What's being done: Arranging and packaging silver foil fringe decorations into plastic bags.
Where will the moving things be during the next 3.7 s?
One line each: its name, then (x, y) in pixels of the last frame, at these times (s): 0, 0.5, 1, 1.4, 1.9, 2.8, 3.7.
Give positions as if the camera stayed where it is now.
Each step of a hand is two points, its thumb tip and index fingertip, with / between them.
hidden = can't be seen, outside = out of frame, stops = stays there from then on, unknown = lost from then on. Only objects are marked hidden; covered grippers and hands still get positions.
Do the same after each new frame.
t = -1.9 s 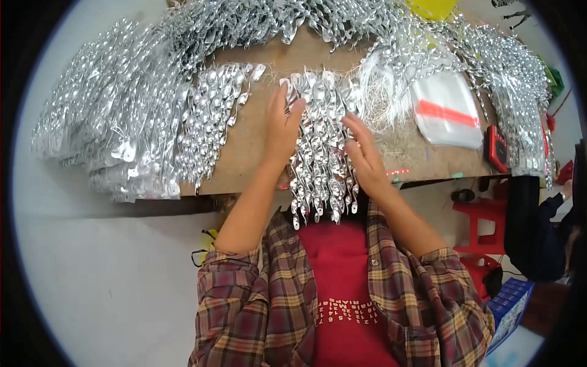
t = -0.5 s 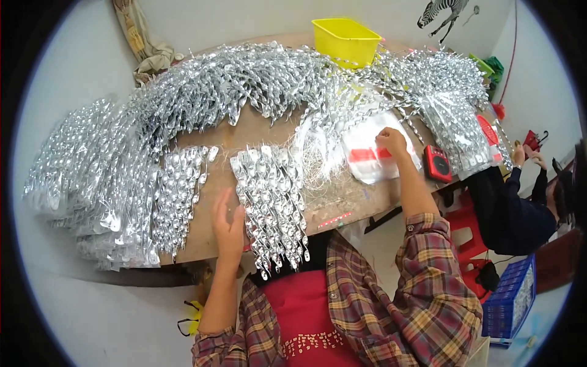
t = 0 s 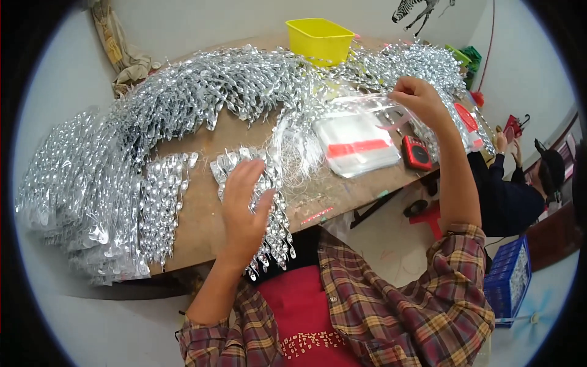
clear plastic bag: (367, 115) (365, 151) (321, 185) (305, 183) (313, 206) (370, 214) (340, 278)
left hand: (272, 196)/(264, 167) (318, 157)/(322, 153) (296, 190)/(303, 190) (258, 170)/(262, 173) (287, 195)/(277, 164) (303, 153)/(305, 147) (287, 296)/(290, 293)
right hand: (390, 98)/(395, 101) (370, 115)/(371, 115) (333, 166)/(326, 162) (333, 175)/(324, 172) (305, 174)/(300, 174) (353, 108)/(357, 114) (324, 254)/(325, 253)

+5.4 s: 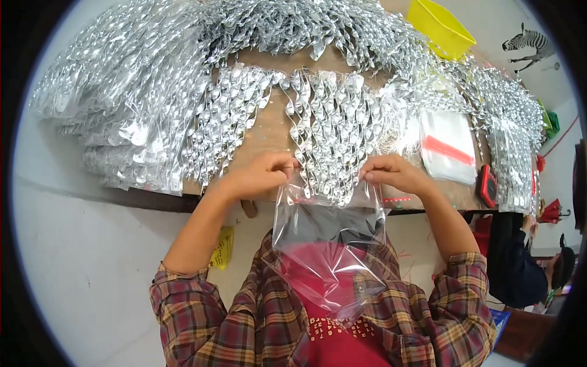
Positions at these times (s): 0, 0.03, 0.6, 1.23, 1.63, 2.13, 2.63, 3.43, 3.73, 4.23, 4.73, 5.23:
bunch of silver spiral strips: (333, 133) (333, 133) (333, 133) (330, 108) (318, 107) (317, 119) (322, 131) (323, 129) (323, 137) (323, 134) (326, 142) (323, 146)
clear plastic bag: (330, 243) (330, 243) (325, 229) (330, 210) (312, 207) (310, 208) (310, 212) (312, 209) (304, 208) (302, 206) (298, 213) (286, 218)
left hand: (283, 176)/(285, 175) (283, 175)/(285, 174) (285, 141)/(289, 144) (286, 150)/(290, 148) (284, 155)/(289, 154) (285, 154)/(288, 154) (288, 154)/(291, 154) (280, 149)/(284, 145) stops
right hand: (367, 175)/(363, 179) (367, 176)/(363, 179) (363, 146)/(359, 142) (330, 68)/(335, 68) (322, 78)/(323, 79) (294, 85)/(293, 85) (289, 82)/(289, 81) (352, 90)/(354, 98) (346, 67)/(345, 71) (377, 77)/(371, 84) (389, 103)/(393, 111) (382, 130)/(380, 118)

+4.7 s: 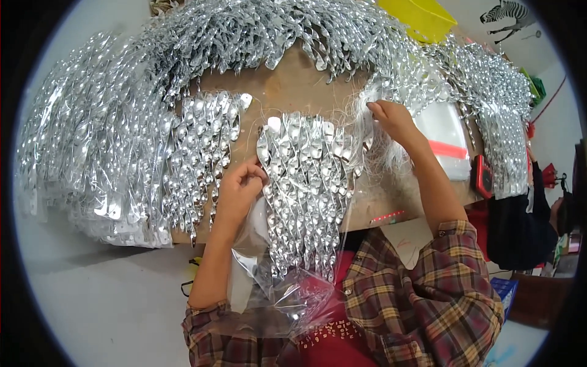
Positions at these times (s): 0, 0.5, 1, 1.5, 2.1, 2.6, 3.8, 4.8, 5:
bunch of silver spiral strips: (305, 188) (302, 190) (297, 197) (303, 192) (346, 112) (353, 125) (365, 115) (367, 102) (378, 84)
clear plastic bag: (290, 246) (280, 253) (281, 254) (282, 253) (311, 251) (343, 104) (364, 88) (366, 74) (395, 66)
left hand: (259, 181)/(262, 179) (258, 178)/(263, 177) (249, 183)/(249, 173) (258, 171)/(258, 170) (188, 91)/(185, 84) (170, 6)/(177, 5) outside outside outside
right hand: (370, 106)/(376, 113) (366, 144)/(362, 130) (344, 206)/(345, 202) (346, 204)/(349, 205) (426, 115)/(431, 111) (448, 47)/(456, 48) (453, 37)/(456, 37) (478, 52)/(479, 53) (467, 131)/(468, 126)

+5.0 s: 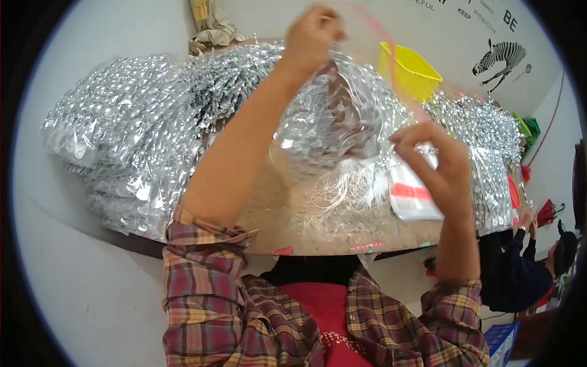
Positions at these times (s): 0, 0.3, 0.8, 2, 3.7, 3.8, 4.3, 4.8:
bunch of silver spiral strips: (330, 119) (308, 160) (321, 201) (321, 201) (304, 199) (305, 199) (303, 189) (303, 189)
clear plastic bag: (339, 110) (317, 170) (323, 210) (323, 210) (306, 200) (307, 200) (305, 190) (305, 190)
left hand: (338, 20)/(339, 20) (376, 191)/(377, 191) (306, 262)/(305, 268) (267, 265)/(264, 253) (270, 232)/(263, 219) (268, 232)/(260, 218) (299, 257)/(296, 231) (290, 255)/(280, 225)
right hand: (402, 149)/(404, 147) (320, 264)/(323, 235) (353, 262)/(350, 256) (441, 300)/(443, 298) (354, 226)/(356, 211) (358, 227)/(360, 211) (310, 259)/(311, 230) (318, 256)/(329, 224)

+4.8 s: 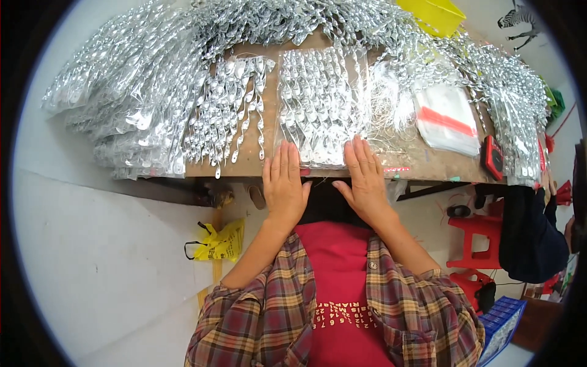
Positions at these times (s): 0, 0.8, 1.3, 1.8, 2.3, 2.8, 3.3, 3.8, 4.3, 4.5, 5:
bunch of silver spiral strips: (319, 106) (317, 110) (320, 97) outside (95, 72) stops
clear plastic bag: (322, 107) (318, 112) (320, 99) outside (93, 74) stops
bunch of silver spiral strips: (225, 108) (225, 108) (225, 108) (225, 108) (225, 108) (225, 108) (232, 106) (238, 108) (267, 114) (265, 114) (262, 113)
left hand: (307, 183)/(295, 146) (303, 160)/(308, 156) (305, 118)/(304, 115) unknown
right hand: (338, 182)/(349, 144) (359, 171)/(358, 151) (368, 174)/(368, 154) (380, 168)/(379, 153) (378, 176)/(375, 167) (383, 167)/(379, 157) (298, 131)/(289, 124) (272, 128)/(264, 117) (306, 129)/(298, 117) (305, 128)/(294, 119) (295, 136)/(287, 129)

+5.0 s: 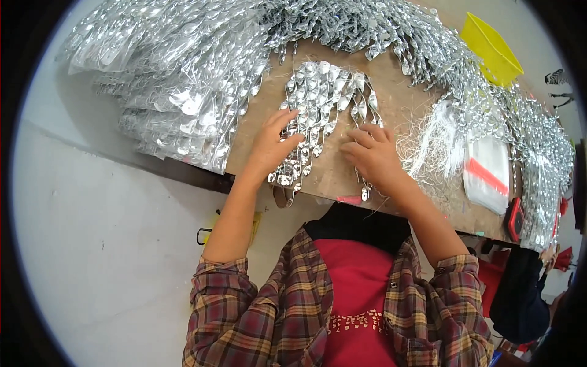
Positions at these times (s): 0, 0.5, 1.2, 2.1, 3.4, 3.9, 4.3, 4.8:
bunch of silver spiral strips: (321, 124) (324, 125) (328, 124) (330, 125) stops
right hand: (351, 157)/(344, 149) (343, 157)/(331, 149) (351, 154)/(340, 148) (344, 157)/(337, 149) (332, 145)/(318, 141) (321, 150)/(305, 145) (331, 147)/(315, 143) (319, 150)/(298, 143)

